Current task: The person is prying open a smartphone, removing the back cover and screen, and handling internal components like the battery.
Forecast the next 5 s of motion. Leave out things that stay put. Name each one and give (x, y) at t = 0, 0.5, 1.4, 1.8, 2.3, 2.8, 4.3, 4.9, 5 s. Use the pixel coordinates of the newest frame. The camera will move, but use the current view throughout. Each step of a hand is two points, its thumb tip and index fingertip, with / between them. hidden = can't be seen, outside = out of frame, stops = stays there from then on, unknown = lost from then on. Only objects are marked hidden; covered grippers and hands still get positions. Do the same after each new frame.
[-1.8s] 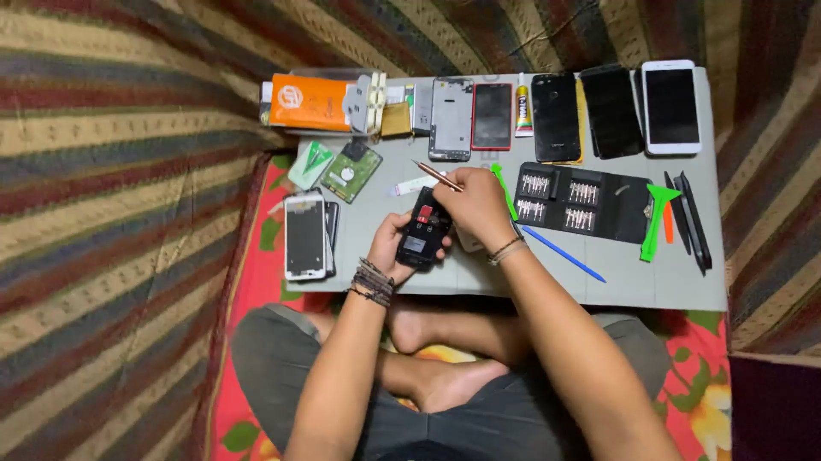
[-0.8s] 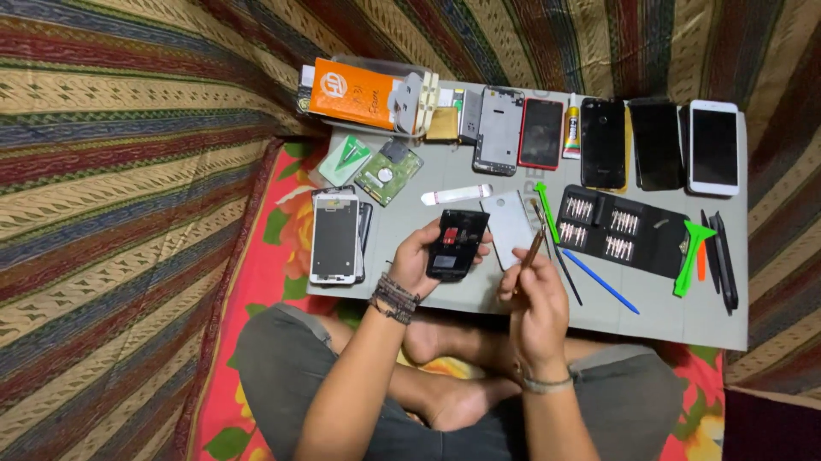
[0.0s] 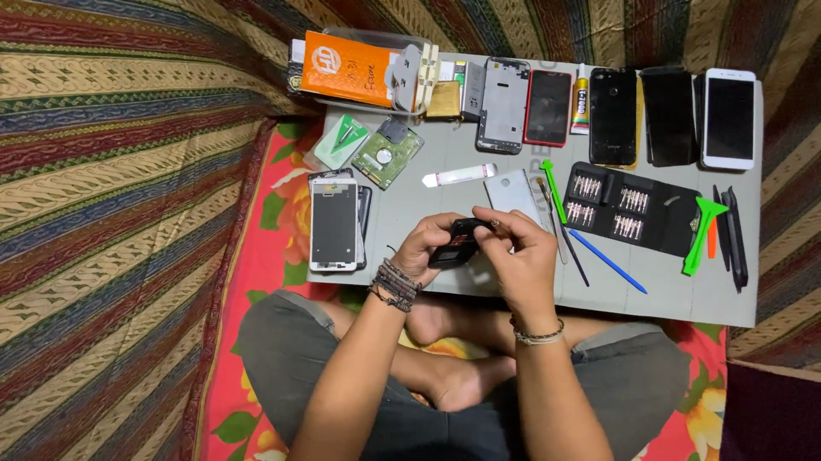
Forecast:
black smartphone with exposed back: (458, 243) (459, 245) (469, 252) (467, 249) (474, 239) (459, 241) (404, 210) (400, 216) (399, 218)
copper precision screwdriver: (496, 227) (496, 228) (504, 221) (519, 222) (531, 203) (518, 206) (440, 160) (439, 162) (436, 166)
left hand: (444, 238)/(469, 223) (449, 237)/(472, 225) (456, 226)/(481, 209) (445, 224)/(480, 231) (458, 205)/(477, 229) (435, 199)/(467, 210) (373, 164)/(435, 152) (384, 176)/(428, 149) (383, 180)/(423, 154)
right hand: (473, 235)/(475, 214) (475, 232)/(478, 215) (489, 226)/(483, 203) (494, 217)/(486, 205) (509, 199)/(494, 193) (487, 210)/(479, 190) (458, 171)/(448, 158) stops

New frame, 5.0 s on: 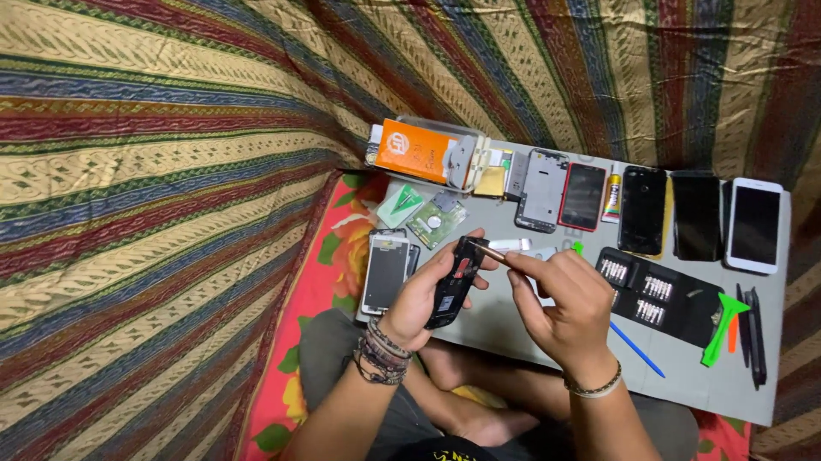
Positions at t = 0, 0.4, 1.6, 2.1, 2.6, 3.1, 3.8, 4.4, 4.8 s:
copper precision screwdriver: (496, 256) (498, 262) (500, 267) (509, 259) (558, 282) (520, 273) (511, 270) stops
left hand: (449, 253)/(478, 232) (449, 256)/(475, 234) (456, 267)/(481, 241) (454, 258)/(474, 230) (426, 255)/(481, 239) (420, 250)/(479, 252) (433, 264)/(477, 262) (444, 275)/(476, 247) (445, 275)/(476, 246)
right hand: (514, 264)/(505, 256) (513, 269)/(504, 261) (523, 270)/(507, 265) (512, 265)/(509, 254) (557, 299)/(561, 274) (533, 291)/(528, 273) (540, 289)/(521, 271) (520, 275)/(519, 270) (516, 274)/(517, 269)

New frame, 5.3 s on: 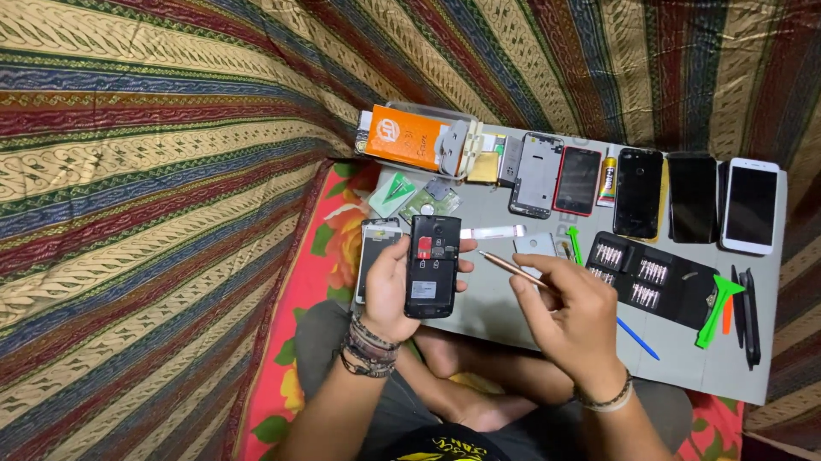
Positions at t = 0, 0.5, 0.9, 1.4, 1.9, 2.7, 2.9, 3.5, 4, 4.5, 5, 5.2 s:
black smartphone with exposed back: (432, 266) (443, 275) (444, 276) (439, 269) (439, 267) (440, 269) (440, 269) (437, 268) (407, 241) stops
copper precision screwdriver: (512, 268) (463, 280) (461, 277) (452, 269) (524, 272) (489, 271) (481, 269) (473, 264) (485, 292) stops
left hand: (404, 234)/(451, 228) (419, 253)/(468, 238) (421, 254)/(466, 239) (421, 251)/(450, 229) (407, 234)/(456, 229) (411, 245)/(458, 228) (416, 247)/(459, 229) (415, 246)/(447, 231) (372, 224)/(408, 199) stops
right hand: (515, 275)/(515, 261) (478, 295)/(472, 281) (479, 292)/(470, 274) (464, 270)/(464, 267) (525, 282)/(522, 265) (510, 289)/(501, 275) (508, 290)/(492, 274) (489, 261)/(492, 269) (492, 306)/(486, 289) stops

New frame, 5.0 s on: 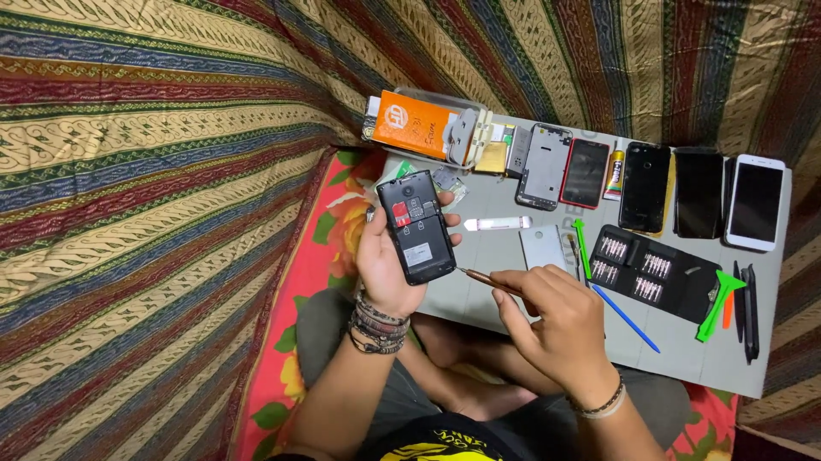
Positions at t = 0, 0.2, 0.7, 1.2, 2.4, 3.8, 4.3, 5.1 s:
black smartphone with exposed back: (416, 227) (417, 226) (422, 226) (429, 223) (419, 222) (427, 225) (431, 229) (436, 236)
copper precision screwdriver: (489, 280) (489, 279) (490, 279) (473, 266) (483, 263) (448, 280) (445, 281) (490, 288)
left hand: (382, 210)/(421, 180) (380, 209)/(423, 182) (387, 209)/(428, 182) (403, 208)/(435, 179) (384, 203)/(423, 187) (399, 203)/(432, 189) (405, 205)/(438, 196) (415, 209)/(446, 205)
right hand: (500, 293)/(495, 281) (501, 292)/(494, 281) (500, 291)/(495, 280) (488, 276)/(480, 266) (486, 269)/(487, 263) (466, 279)/(460, 281) (455, 277)/(455, 280) (488, 298)/(479, 283)

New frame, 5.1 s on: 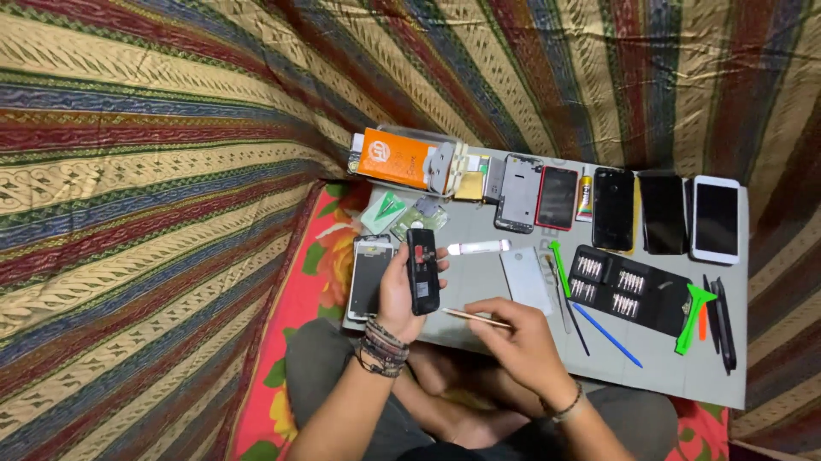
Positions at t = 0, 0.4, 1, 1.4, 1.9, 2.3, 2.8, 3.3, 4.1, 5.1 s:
black smartphone with exposed back: (423, 270) (449, 299) (454, 439) (411, 454) (458, 367) (458, 308) (462, 290) (459, 297) (452, 296) (452, 294)
copper precision screwdriver: (477, 318) (509, 350) hidden hidden (485, 449) (543, 335) (525, 319) (484, 309) (497, 320) (481, 304)
left hand: (402, 246)/(430, 240) (430, 271)/(468, 268) (450, 381)/(483, 366) (422, 402)/(443, 395) (446, 357)/(458, 355) (449, 293)/(451, 290) (460, 278)/(447, 260) (456, 285)/(440, 269) (455, 322)/(447, 308) (457, 329)/(449, 310)
right hand: (476, 328)/(467, 313) (515, 330)/(494, 332) (488, 375)/(492, 355) (452, 387)/(439, 380) (470, 346)/(466, 345) (507, 343)/(502, 339) (491, 335)/(488, 332) (470, 322)/(467, 318) (504, 323)/(509, 300) (510, 316)/(514, 314)

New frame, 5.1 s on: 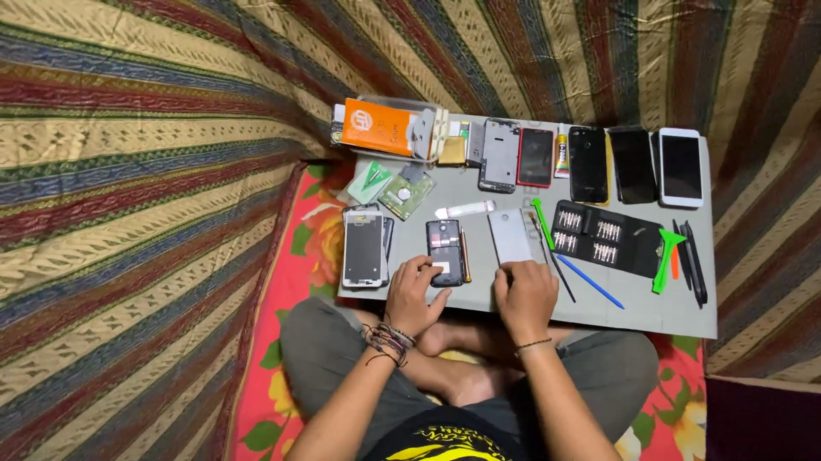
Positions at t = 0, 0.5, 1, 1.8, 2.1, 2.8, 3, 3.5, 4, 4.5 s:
phone back cover, white inside and printed outside: (511, 241) (467, 252) (415, 257) (442, 251) stops
left hand: (450, 288)/(441, 270) (452, 287)/(436, 261) (414, 273)/(406, 254) (437, 273)/(427, 257) (436, 277)/(428, 261) (437, 276)/(426, 265) (435, 275)/(425, 265) (434, 265)/(424, 255) (433, 264)/(424, 257) (436, 260)/(425, 251)
right hand: (500, 273)/(503, 270) (488, 286)/(486, 282) (472, 278)/(471, 264) (448, 289)/(457, 248) (453, 281)/(457, 243) (452, 281)/(458, 252) (453, 276)/(461, 249) (448, 272)/(463, 245) (455, 265)/(463, 252) (449, 269)/(464, 251)

